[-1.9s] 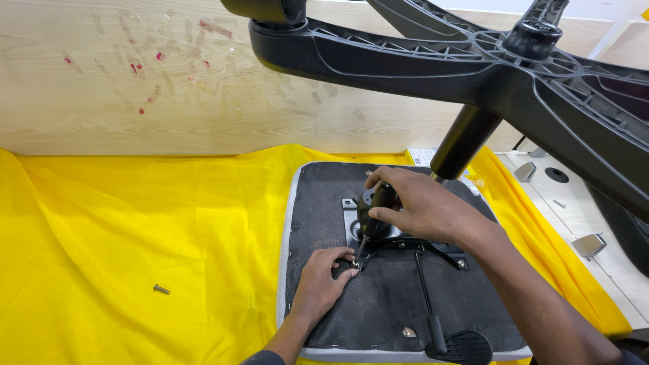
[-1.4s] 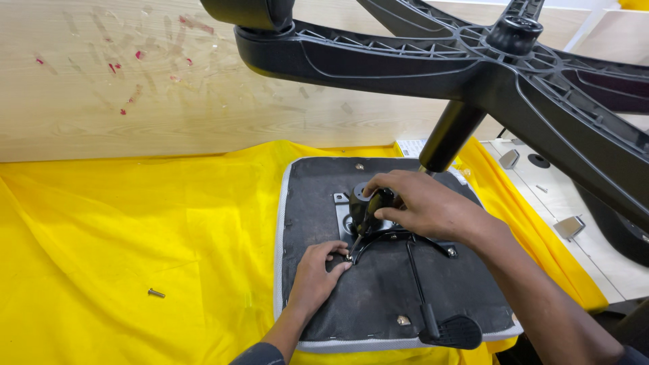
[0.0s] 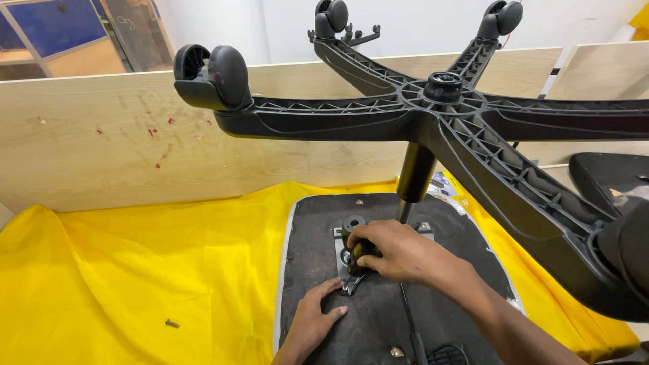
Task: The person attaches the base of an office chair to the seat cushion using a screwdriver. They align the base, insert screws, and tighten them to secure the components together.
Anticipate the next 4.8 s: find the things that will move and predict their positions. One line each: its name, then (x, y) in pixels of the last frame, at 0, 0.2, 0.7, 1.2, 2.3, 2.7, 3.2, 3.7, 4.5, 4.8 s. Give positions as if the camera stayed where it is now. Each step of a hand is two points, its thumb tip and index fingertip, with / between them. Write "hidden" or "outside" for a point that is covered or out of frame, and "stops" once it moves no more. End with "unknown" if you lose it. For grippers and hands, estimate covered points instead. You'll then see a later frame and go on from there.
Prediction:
black-handled screwdriver: (355, 264) (354, 261) (360, 261) (363, 259) (349, 256) (351, 251) (354, 258) (354, 255) (356, 258) (362, 258)
right hand: (361, 264)/(355, 247) (358, 267)/(349, 244) (362, 251)/(363, 225) (362, 243)/(376, 230) (351, 246)/(343, 229) (354, 248)/(347, 227) (358, 248)/(349, 225) (360, 246)/(356, 228) (362, 251)/(349, 233) (362, 249)/(360, 225)

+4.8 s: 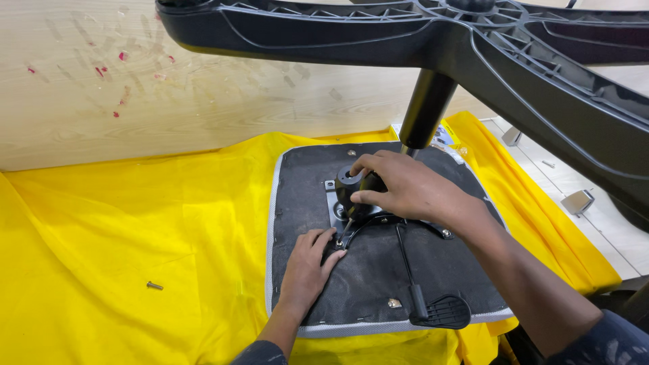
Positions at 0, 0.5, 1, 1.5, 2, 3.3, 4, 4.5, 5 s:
black-handled screwdriver: (358, 208) (352, 207) (347, 208) (347, 208) (338, 208) (325, 212) (327, 207) (331, 208) (309, 201)
left hand: (344, 253)/(333, 229) (343, 253)/(332, 232) (343, 253)/(332, 233) (343, 252)/(332, 233) (338, 251)/(330, 234) (335, 253)/(331, 250) (333, 252)/(334, 247) stops
right hand: (358, 198)/(355, 173) (348, 196)/(347, 169) (347, 204)/(338, 178) (347, 203)/(342, 181) (342, 204)/(335, 178) (314, 221)/(329, 197) (334, 207)/(338, 180) (328, 204)/(342, 184) (300, 210)/(301, 164)

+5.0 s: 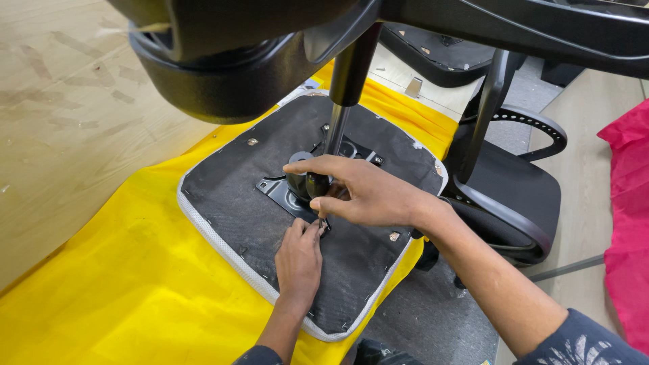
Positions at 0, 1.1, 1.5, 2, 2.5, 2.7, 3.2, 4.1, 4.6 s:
black-handled screwdriver: (318, 193) (334, 192) (329, 186) (325, 185) (320, 189) (329, 192) (330, 187) (326, 196) (333, 193)
right hand: (314, 208)/(282, 165) (333, 184)/(323, 162) (316, 182)/(316, 161) (308, 179)/(310, 161) (312, 193)/(309, 177) (318, 186)/(319, 165) (315, 174)/(327, 160) (317, 190)/(315, 170) (328, 182)/(330, 164)

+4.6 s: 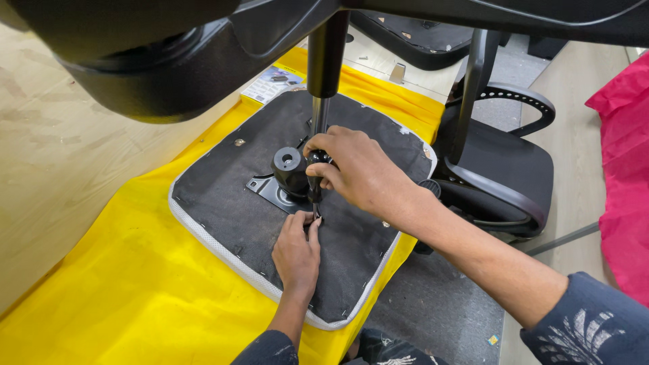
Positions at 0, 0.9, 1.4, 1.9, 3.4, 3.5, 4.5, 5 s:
right hand: (311, 172)/(311, 155) (301, 172)/(319, 153) (311, 168)/(318, 146) (312, 168)/(328, 149) (317, 179)/(304, 158) (316, 181)/(305, 157) (306, 179)/(329, 156) (311, 185)/(296, 166)

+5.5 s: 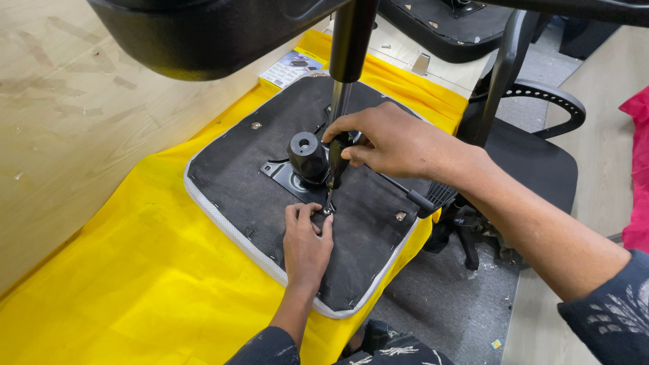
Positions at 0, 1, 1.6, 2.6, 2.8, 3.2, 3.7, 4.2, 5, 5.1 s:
black-handled screwdriver: (336, 170) (325, 164) (343, 170) (370, 188) (376, 189) (397, 233) (407, 280) (325, 241) (145, 305) (139, 313)
office chair seat with wheeled base: (320, 184) (320, 184) (320, 184) (320, 184) (320, 184) (320, 184) (320, 184) (337, 182) (338, 173) (341, 176)
left hand: (330, 219)/(319, 208) (328, 210)/(322, 210) (330, 211)/(324, 211) (331, 208)/(325, 207) (329, 208)/(325, 209) (331, 232)/(314, 209) (328, 274)/(316, 254) (248, 229)/(251, 231) (170, 298)/(145, 295) (176, 283)/(149, 282)
right hand: (344, 157)/(327, 137) (326, 165)/(315, 140) (333, 169)/(332, 144) (337, 173)/(343, 146) (339, 176)/(345, 150) (374, 219)/(379, 190) (375, 288)/(384, 286) (313, 250)/(319, 237) (314, 188)/(340, 173) (322, 174)/(331, 173)

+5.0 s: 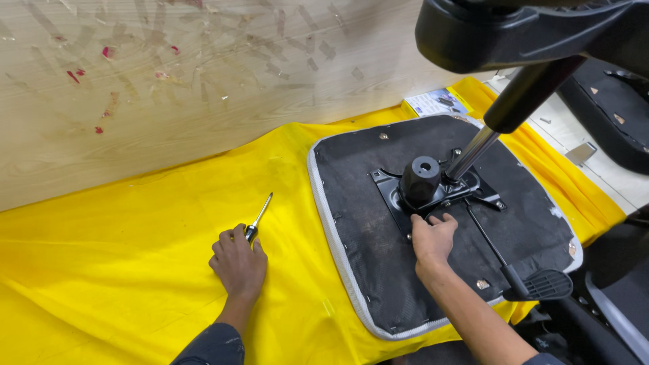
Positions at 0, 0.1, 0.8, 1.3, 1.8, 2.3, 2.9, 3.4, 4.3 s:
office chair seat with wheeled base: (441, 215) (442, 220) (441, 216) (439, 210) (451, 217) (463, 221) (483, 209) (479, 204) (473, 224)
left hand: (257, 240)/(242, 227) (268, 231)/(252, 219) (344, 187)/(306, 173) (330, 187)/(296, 183) (314, 204)/(282, 214) (325, 262)/(301, 283) (388, 309)/(366, 336) (391, 311)/(372, 330) (397, 311)/(348, 327)
right hand: (416, 216)/(445, 216) (429, 207)/(434, 212) (454, 127)/(467, 137) (454, 124)/(455, 140) (450, 113)/(461, 121) (443, 115)/(460, 121) (430, 121)/(443, 117) (421, 123)/(439, 125) (458, 162)/(451, 134)

